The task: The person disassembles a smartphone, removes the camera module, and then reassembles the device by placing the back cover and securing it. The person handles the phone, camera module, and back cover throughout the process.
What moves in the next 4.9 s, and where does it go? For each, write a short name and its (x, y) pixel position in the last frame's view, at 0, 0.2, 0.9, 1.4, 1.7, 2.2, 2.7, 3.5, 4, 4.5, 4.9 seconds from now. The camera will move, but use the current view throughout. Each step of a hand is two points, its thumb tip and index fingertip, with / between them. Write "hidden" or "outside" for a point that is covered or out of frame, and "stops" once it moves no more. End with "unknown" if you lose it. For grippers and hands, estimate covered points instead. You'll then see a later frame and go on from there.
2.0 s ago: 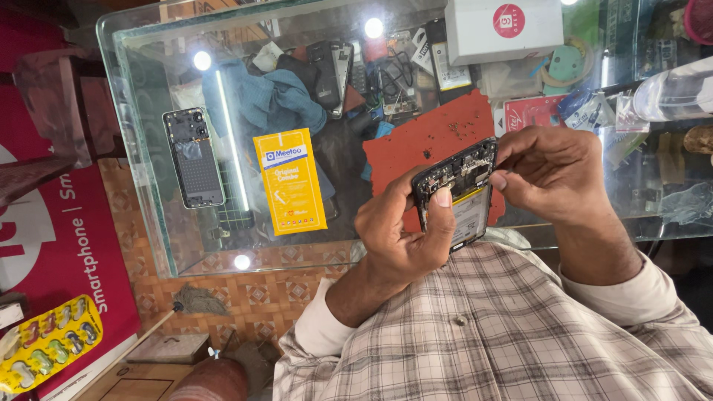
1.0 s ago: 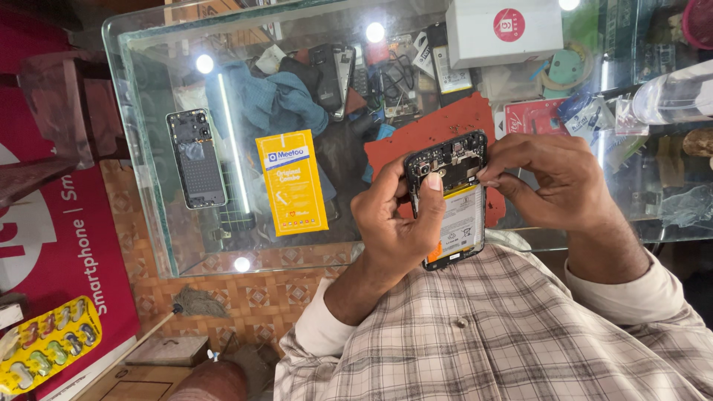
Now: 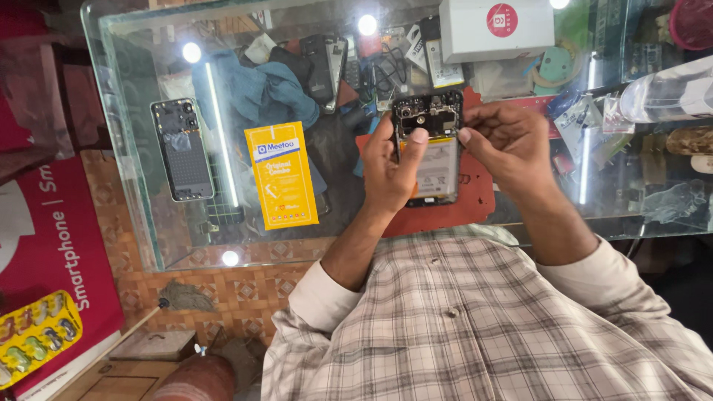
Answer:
opened smartphone body with exposed battery: (429, 149) (429, 158) (438, 164) (446, 164) (447, 163) (449, 163) (430, 170) (372, 178) (406, 184) (417, 182) (415, 176)
small bent metal pin: hidden hidden hidden hidden hidden hidden hidden (456, 171) (530, 131) stops
left hand: (423, 132)/(425, 116) (432, 145)/(423, 130) (448, 169)/(426, 146) (457, 173)/(432, 155) (457, 172)/(432, 154) (459, 171)/(437, 156) (417, 153)/(425, 140) (337, 170)/(341, 157) (370, 190)/(356, 171) (385, 190)/(369, 164) (388, 194)/(359, 173)
right hand: (463, 132)/(464, 117) (462, 143)/(463, 128) (476, 159)/(479, 144) (476, 156)/(483, 148) (478, 156)/(484, 146) (477, 156)/(486, 144) (461, 150)/(459, 138) (463, 185)/(461, 168) (533, 132)/(536, 131) (437, 221)/(454, 161) (431, 208)/(427, 156)

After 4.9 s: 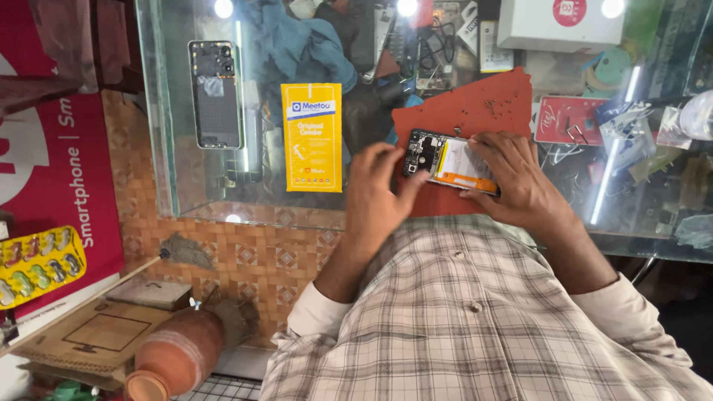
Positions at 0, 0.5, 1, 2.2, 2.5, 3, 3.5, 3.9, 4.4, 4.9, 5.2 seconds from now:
opened smartphone body with exposed battery: (455, 163) (450, 165) (452, 166) (472, 165) (472, 165) (472, 165) (472, 165) (471, 159) (445, 143) stops
phone midframe with camera lens housing: (215, 85) (215, 89) (259, 93) (458, 103) (441, 103) (491, 120) (465, 219) (458, 218) (457, 212) (451, 204) (450, 202)
light green phone back cover: (217, 105) (216, 105) (263, 102) (500, 104) (605, 91) (604, 106) stops
left hand: (424, 176)/(399, 150) (244, 124)/(233, 116) (281, 136)/(275, 132) (431, 151)/(436, 150) (409, 149)/(417, 148) (454, 170)/(466, 167) (400, 213)/(417, 204) (397, 213)/(413, 204) (399, 211)/(415, 198) (397, 206)/(413, 190) (396, 203)/(412, 186)
right hand: (464, 198)/(472, 143) (453, 204)/(471, 136) (453, 203)/(472, 135) (494, 174)/(517, 123) (576, 147)/(616, 114) (515, 180)/(513, 163) (498, 239)/(504, 211) (501, 194)/(501, 149) (444, 204)/(442, 192) (443, 199)/(441, 185) (440, 192)/(442, 183)

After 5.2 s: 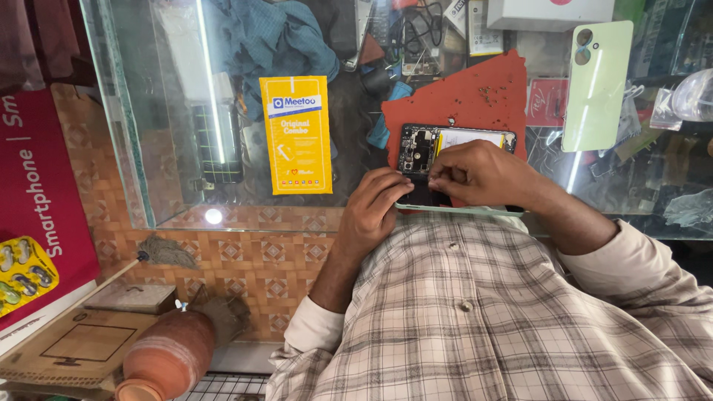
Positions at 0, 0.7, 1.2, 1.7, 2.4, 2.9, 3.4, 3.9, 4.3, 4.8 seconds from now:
opened smartphone body with exposed battery: (448, 145) (448, 145) (448, 145) (448, 145) (448, 145) (448, 145) (448, 145) (483, 159) stops
phone midframe with camera lens housing: (448, 199) (452, 206) (458, 203) (459, 199) (461, 198) (459, 198) (467, 186) (455, 157) stops
left hand: (391, 202)/(408, 185) (430, 213)/(433, 178) (439, 215)/(436, 174) (416, 207)/(435, 173) (411, 206)/(434, 175) (411, 206)/(433, 174) (406, 191)/(430, 159) (420, 171)/(404, 129) (415, 189)/(412, 138) (416, 187)/(411, 143)
right hand: (435, 188)/(438, 178) (436, 172)/(448, 166) (442, 163)/(451, 163) (437, 159)/(452, 157) (436, 158)/(452, 155) (434, 158)/(452, 155) (479, 130)/(478, 122) (491, 196)/(501, 131) (487, 199)/(501, 135) (490, 197)/(508, 131)

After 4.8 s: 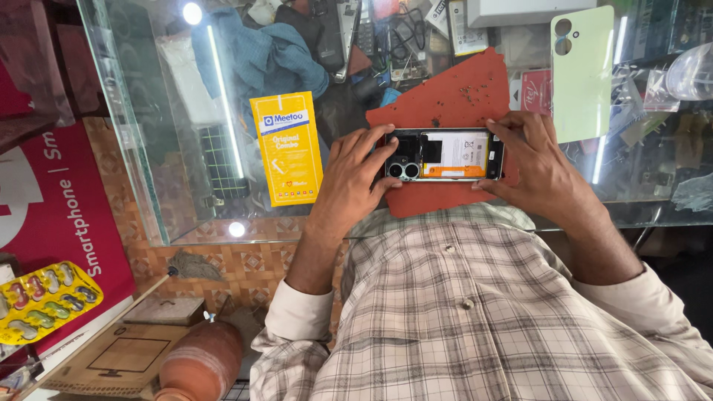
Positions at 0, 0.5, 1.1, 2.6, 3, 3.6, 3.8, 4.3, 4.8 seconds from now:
left hand: (402, 186)/(392, 143) (400, 192)/(392, 137) (401, 188)/(394, 142) (398, 194)/(393, 143) (398, 193)/(394, 142) (410, 176)/(401, 136) (413, 164)/(410, 140) (416, 162)/(422, 149) (409, 180)/(414, 156)
right hand: (478, 190)/(488, 123) (478, 188)/(489, 125) (480, 189)/(490, 127) (498, 187)/(497, 129) (503, 183)/(497, 127) (464, 181)/(457, 143) (481, 169)/(463, 143) (476, 166)/(471, 148) (478, 170)/(480, 158)

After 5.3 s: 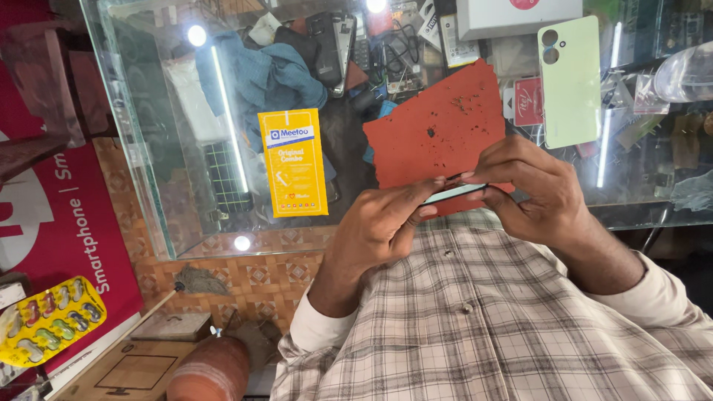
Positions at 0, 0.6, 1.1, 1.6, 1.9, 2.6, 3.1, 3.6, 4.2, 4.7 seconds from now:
opened smartphone body with exposed battery: (451, 195) (455, 190) (445, 180) (432, 179) (442, 169) (473, 167) (472, 167) (471, 169) (478, 170) (456, 187)
phone midframe with camera lens housing: (450, 193) (455, 188) (443, 178) (430, 176) (440, 167) (473, 165) (472, 165) (471, 167) (478, 168) (457, 183)
left hand: (423, 207)/(437, 181) (440, 199)/(452, 175) (419, 190)/(421, 173) (427, 180)/(432, 168) (424, 174)/(425, 163) (458, 174)/(463, 156) (457, 174)/(462, 155) (458, 174)/(467, 153) (469, 179)/(481, 160) (457, 194)/(454, 170)
right hand: (473, 191)/(472, 174) (474, 188)/(474, 174) (460, 190)/(464, 161) (459, 178)/(457, 174) (464, 177)/(467, 154) (498, 170)/(495, 154) (491, 177)/(488, 158) (489, 172)/(487, 160) (508, 178)/(509, 153) (487, 192)/(481, 171)

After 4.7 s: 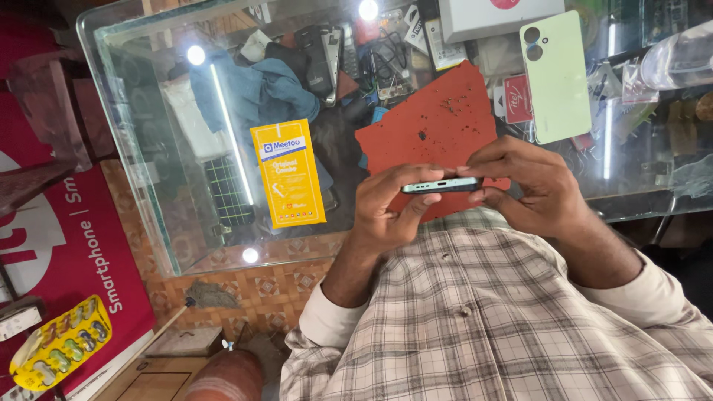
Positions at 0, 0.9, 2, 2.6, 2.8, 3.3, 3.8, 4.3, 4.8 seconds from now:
opened smartphone body with exposed battery: (442, 188) (437, 183) (443, 174) (424, 171) (429, 178) (449, 156) (436, 165) (430, 176) (434, 183)
phone midframe with camera lens housing: (442, 185) (437, 181) (443, 172) (422, 169) (429, 175) (448, 149) (436, 163) (430, 173) (434, 181)
left hand: (442, 196)/(437, 172) (420, 186)/(424, 170) (429, 182)/(433, 160) (388, 178)/(387, 162) (417, 187)/(404, 163) (408, 178)/(409, 158) (404, 183)/(410, 159) (412, 185)/(415, 170) (421, 188)/(435, 170)
right hand: (474, 192)/(466, 171) (461, 194)/(457, 169) (460, 171)/(457, 166) (456, 179)/(452, 160) (453, 176)/(441, 163) (454, 164)/(462, 140) (469, 156)/(467, 150) (460, 171)/(458, 161) (450, 175)/(454, 174)

